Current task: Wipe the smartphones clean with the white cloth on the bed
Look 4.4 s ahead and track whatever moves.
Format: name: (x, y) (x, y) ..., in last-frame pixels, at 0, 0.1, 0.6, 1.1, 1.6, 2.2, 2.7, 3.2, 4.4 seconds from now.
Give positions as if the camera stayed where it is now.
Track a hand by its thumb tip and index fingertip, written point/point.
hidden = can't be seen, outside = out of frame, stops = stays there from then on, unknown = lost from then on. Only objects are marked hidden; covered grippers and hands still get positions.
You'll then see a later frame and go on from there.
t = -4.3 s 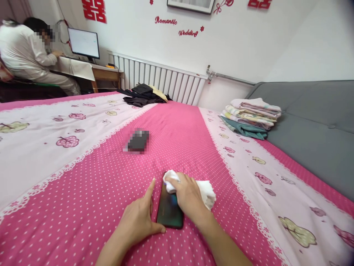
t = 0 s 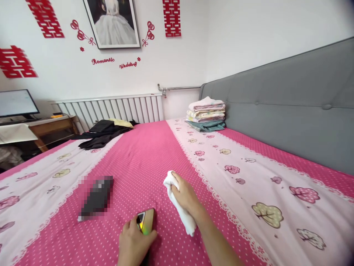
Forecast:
smartphone with reddish-brown case: (145, 231) (147, 224) (151, 213) (149, 214) (150, 214) (150, 215) (150, 217) (137, 212) hidden
white cloth: (178, 201) (181, 199) (176, 199) (172, 209) (172, 211) (173, 211) (173, 211) (153, 224) (154, 201)
left hand: (155, 229)/(143, 216) (157, 209)/(148, 202) (145, 198)/(155, 192) (143, 201)/(154, 198) (144, 200)/(154, 198) (145, 200)/(154, 198) (144, 200)/(154, 197) (127, 200)/(143, 192) unknown
right hand: (174, 186)/(172, 173) (177, 183)/(175, 171) (171, 186)/(168, 173) (166, 196)/(164, 183) (166, 197)/(163, 185) (166, 196)/(164, 185) (166, 196)/(164, 184) (148, 226)/(141, 210) (151, 205)/(145, 189)

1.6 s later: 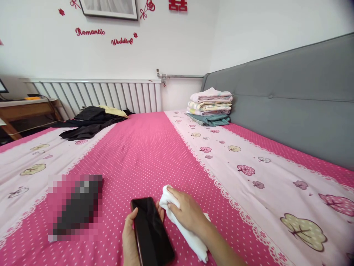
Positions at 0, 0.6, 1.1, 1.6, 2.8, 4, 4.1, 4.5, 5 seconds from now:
smartphone with reddish-brown case: (152, 230) (152, 230) (153, 234) (134, 230) hidden (159, 232) (171, 243) (185, 246) (145, 233)
white cloth: (181, 223) (182, 223) (181, 224) (160, 254) (161, 219) (150, 232) (154, 223) (181, 200) (172, 234)
left hand: (144, 209)/(156, 204) (144, 210)/(155, 205) (143, 210)/(155, 204) (119, 213)/(142, 199) unknown
right hand: (172, 205)/(167, 188) (172, 204)/(167, 188) (171, 204)/(168, 187) (153, 257)/(141, 230) (156, 224)/(147, 200) (146, 247)/(128, 224) (154, 231)/(138, 209) (176, 191)/(177, 172) (159, 209)/(159, 192)

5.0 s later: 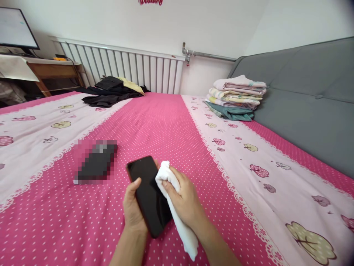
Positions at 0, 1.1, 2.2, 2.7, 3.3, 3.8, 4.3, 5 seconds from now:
smartphone with reddish-brown case: (150, 196) (161, 201) (168, 222) (171, 216) (174, 214) (166, 199) (156, 197) (144, 194)
white cloth: (174, 203) (184, 204) (176, 191) (179, 185) (176, 187) (171, 190) (160, 208) (176, 192)
left hand: (143, 181)/(152, 172) (157, 189)/(165, 181) (176, 201)/(178, 184) (176, 197)/(180, 190) (168, 193)/(171, 187) (152, 176)/(165, 170) unknown
right hand: (166, 180)/(167, 166) (172, 175)/(174, 165) (172, 198)/(170, 167) (175, 189)/(175, 161) (168, 192)/(169, 167) (161, 199)/(163, 175) (156, 230)/(146, 193) (171, 206)/(165, 179)

